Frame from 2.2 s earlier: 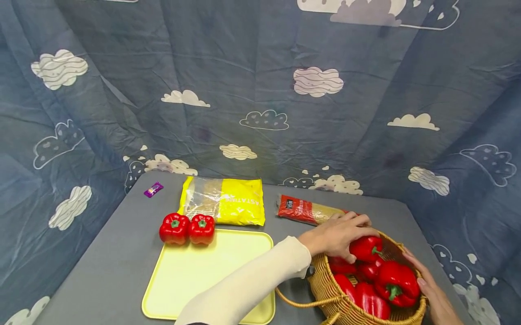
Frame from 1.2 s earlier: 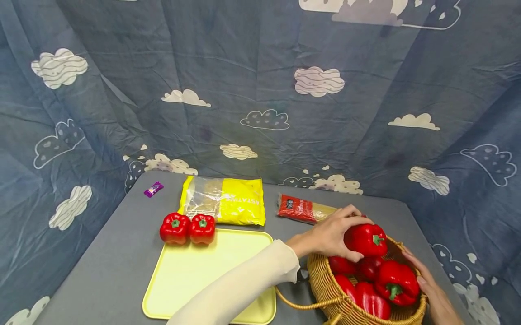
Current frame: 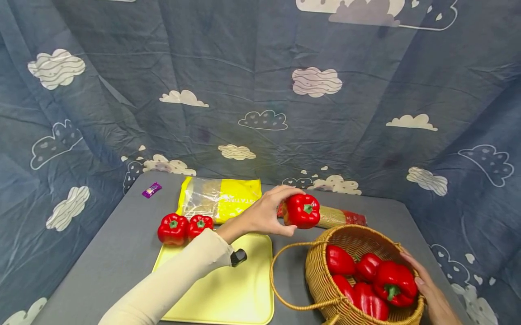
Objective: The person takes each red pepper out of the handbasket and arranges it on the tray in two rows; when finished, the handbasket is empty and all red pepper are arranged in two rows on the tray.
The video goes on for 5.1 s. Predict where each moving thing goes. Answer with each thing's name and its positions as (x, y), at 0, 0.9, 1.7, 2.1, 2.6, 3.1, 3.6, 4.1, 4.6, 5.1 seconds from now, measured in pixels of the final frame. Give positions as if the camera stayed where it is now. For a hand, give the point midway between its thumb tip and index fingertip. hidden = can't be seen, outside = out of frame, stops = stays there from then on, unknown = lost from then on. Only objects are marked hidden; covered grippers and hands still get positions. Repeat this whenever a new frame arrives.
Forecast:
red bell pepper: (301, 210) (261, 209) (241, 213) (238, 213) (236, 215) (234, 216) (234, 217) (230, 221) (226, 223) (227, 224)
left hand: (308, 210) (271, 210) (254, 214) (252, 214) (253, 216) (251, 217) (247, 217) (243, 221) stops

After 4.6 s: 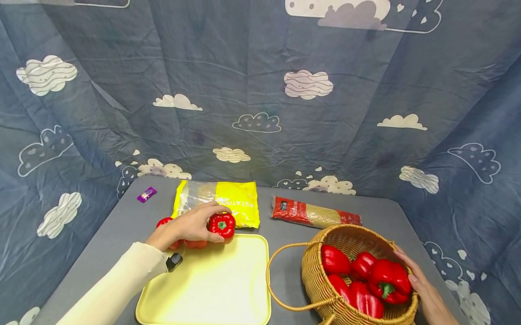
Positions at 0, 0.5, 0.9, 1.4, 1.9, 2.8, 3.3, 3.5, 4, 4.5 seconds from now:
left hand: (236, 225) (236, 225) (237, 226) (235, 230) (234, 230) (237, 229) (244, 224) (250, 221) (278, 220) (313, 224)

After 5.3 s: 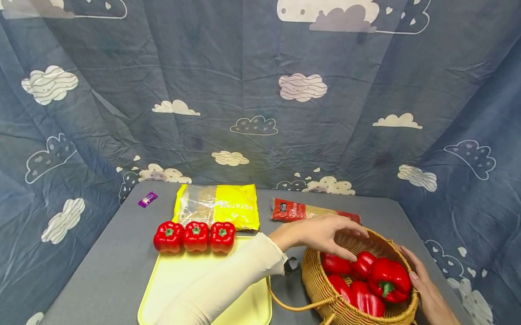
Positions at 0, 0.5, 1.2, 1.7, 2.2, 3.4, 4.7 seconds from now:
red bell pepper: (389, 280) (389, 280) (389, 280) (389, 280) (390, 281) (387, 279) (371, 265)
left hand: (367, 247) (381, 262) (388, 264) (390, 268) (390, 273) (387, 271) (372, 262)

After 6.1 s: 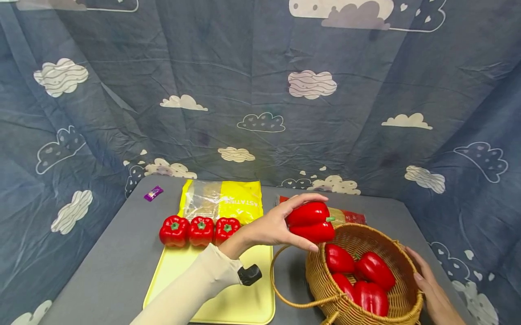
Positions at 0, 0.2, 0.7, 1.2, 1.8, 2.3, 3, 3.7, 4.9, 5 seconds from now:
red bell pepper: (309, 222) (301, 220) (285, 223) (276, 221) (267, 221) (262, 221) (262, 222) (260, 223) (261, 230) (261, 231)
left hand: (327, 221) (319, 219) (300, 222) (291, 221) (285, 217) (281, 223) (279, 225) (276, 225) (277, 232) (277, 233)

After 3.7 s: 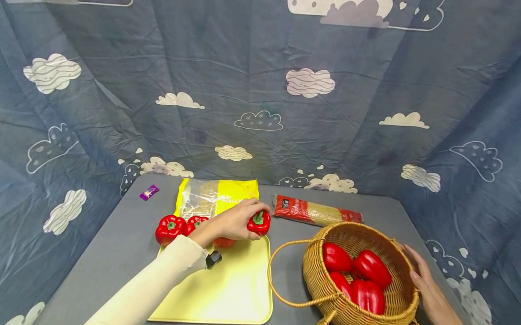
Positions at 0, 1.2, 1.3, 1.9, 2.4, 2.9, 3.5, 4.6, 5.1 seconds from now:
red bell pepper: (258, 222) (258, 229) (258, 230) (258, 231) (256, 232) (255, 234) stops
left hand: (273, 224) (274, 232) (274, 232) (275, 235) (272, 234) (269, 236) (269, 236) (266, 228) (219, 234)

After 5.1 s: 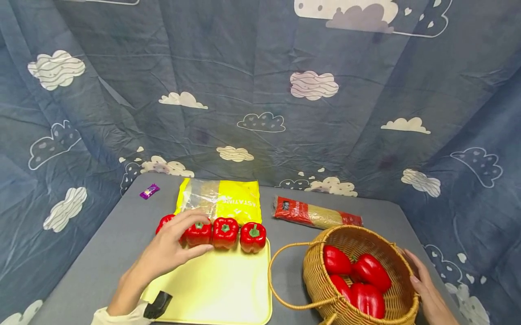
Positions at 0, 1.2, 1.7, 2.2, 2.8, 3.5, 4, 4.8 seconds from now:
left hand: (220, 234) (167, 274) stops
right hand: (411, 259) (410, 258) (406, 251) (383, 248) (351, 264) (342, 271) (337, 276) (339, 279)

